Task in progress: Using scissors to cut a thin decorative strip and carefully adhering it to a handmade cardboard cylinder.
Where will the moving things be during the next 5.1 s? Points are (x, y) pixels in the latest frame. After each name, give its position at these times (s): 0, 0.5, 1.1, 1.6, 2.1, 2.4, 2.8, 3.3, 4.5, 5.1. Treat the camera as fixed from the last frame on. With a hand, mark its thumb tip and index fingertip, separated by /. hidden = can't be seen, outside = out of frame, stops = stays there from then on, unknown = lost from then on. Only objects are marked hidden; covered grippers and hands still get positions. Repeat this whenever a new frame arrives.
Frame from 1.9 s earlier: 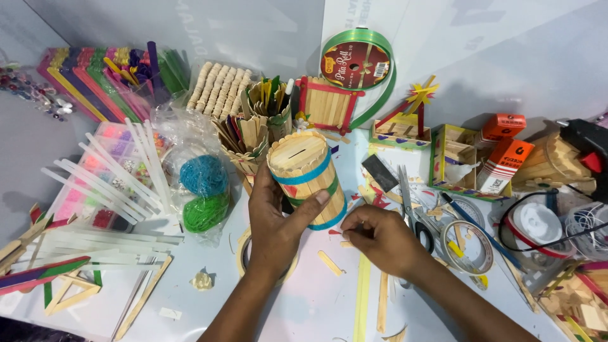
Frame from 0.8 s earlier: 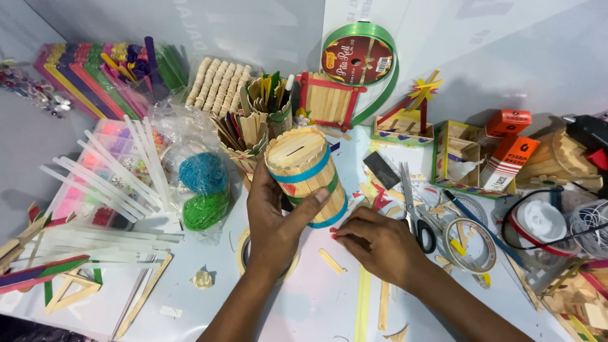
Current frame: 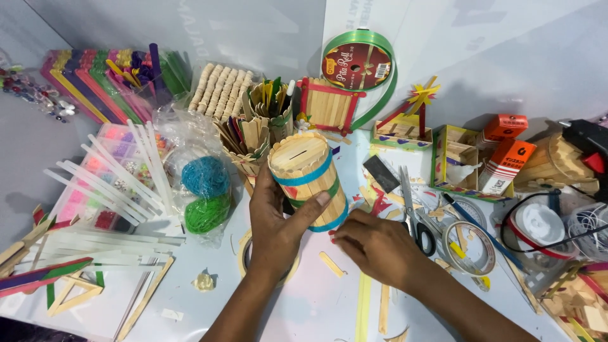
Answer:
wooden stick cylinder with blue and green ribbons: (308, 181) (308, 182) (307, 181) (306, 180) (306, 180) (305, 181) (306, 182) (324, 193) (333, 200) (332, 201)
small red teardrop cutout: (333, 233) hidden hidden hidden (347, 222) (353, 214) (361, 203) (375, 185) hidden hidden
left hand: (327, 194)/(300, 155) (328, 197)/(298, 151) (326, 194)/(295, 151) (326, 196)/(294, 150) (327, 196)/(294, 150) (325, 196)/(292, 151) (327, 196)/(294, 148) (340, 204)/(315, 155) (349, 210)/(334, 163) (349, 210)/(334, 168)
right hand: (338, 241)/(336, 239) (334, 231)/(335, 232) (334, 230)/(331, 232) (337, 232)/(334, 228) (361, 215)/(355, 214) (347, 224)/(345, 224) (351, 225)/(347, 220) (382, 189)/(380, 180) (351, 191)/(348, 184) (349, 193)/(343, 188)

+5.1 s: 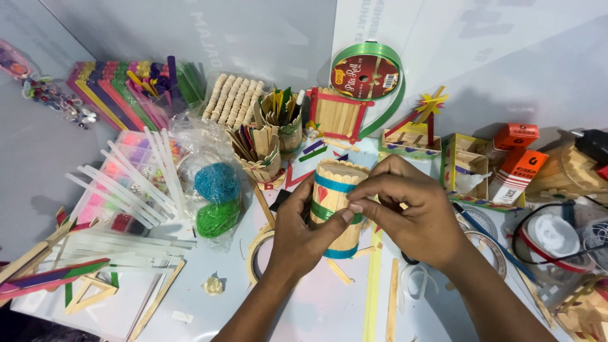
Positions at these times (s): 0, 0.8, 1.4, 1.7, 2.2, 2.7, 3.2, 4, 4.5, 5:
left hand: (355, 217)/(341, 175) (347, 212)/(338, 174) (350, 213)/(341, 176) (342, 207)/(344, 176) (341, 207)/(343, 176) (347, 209)/(342, 176) stops
right hand: (355, 200)/(350, 196) (360, 202)/(350, 193) (362, 203)/(348, 198) (361, 203)/(349, 197) (359, 201)/(347, 197) (366, 196)/(351, 200) (376, 193)/(351, 202) (364, 199)/(353, 196) (356, 204)/(355, 174) (352, 198)/(354, 181)

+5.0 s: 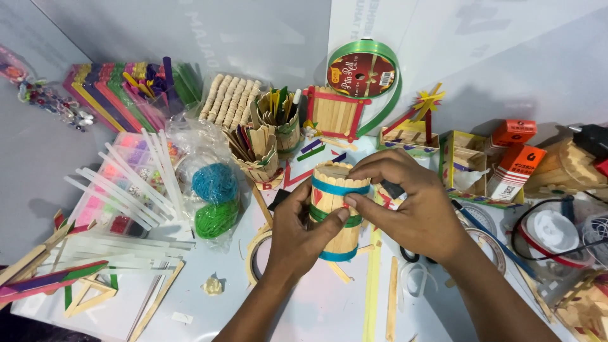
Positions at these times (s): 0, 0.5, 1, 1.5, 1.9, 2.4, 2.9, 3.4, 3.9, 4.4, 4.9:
wooden stick cylinder with blue and green ribbons: (337, 210) (338, 214) (331, 207) (331, 201) (332, 199) (334, 198) (337, 199) (342, 204) stops
small white glue bottle: (467, 179) (467, 179) (467, 179) (467, 179) (469, 178) (471, 176) (473, 176) (483, 163) (404, 236) stops
left hand: (346, 206)/(342, 178) (343, 204)/(335, 169) (344, 211)/(330, 166) (349, 221)/(316, 163) (345, 222)/(315, 163) (343, 224)/(319, 162) (346, 225)/(325, 162) (352, 227)/(325, 168) stops
right hand: (349, 196)/(350, 179) (346, 200)/(346, 180) (348, 200)/(349, 183) (361, 216)/(356, 195) (381, 200)/(375, 177) (439, 173)/(452, 187) (469, 186)/(481, 166) (481, 168)/(497, 158) (402, 251)/(393, 232) (401, 242)/(387, 230) (403, 240)/(385, 230)

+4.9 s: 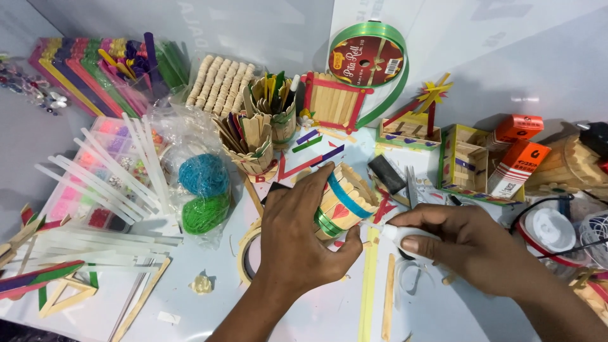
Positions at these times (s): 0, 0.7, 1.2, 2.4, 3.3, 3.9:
wooden stick cylinder with blue and green ribbons: (344, 202) (344, 203) (344, 202) (342, 206) (343, 220) (339, 216)
small white glue bottle: (409, 238) (412, 239) (413, 239) (403, 220) (418, 207) (401, 206)
left hand: (355, 229)/(330, 167) (354, 228)/(331, 167) (353, 229)/(331, 167) (357, 230)/(331, 167) (355, 220)/(348, 177) (357, 215)/(350, 176)
right hand: (405, 241)/(386, 229) (406, 237)/(388, 229) (406, 235)/(389, 227) (365, 223)/(387, 226) (377, 206)/(393, 207) (355, 207)/(377, 204)

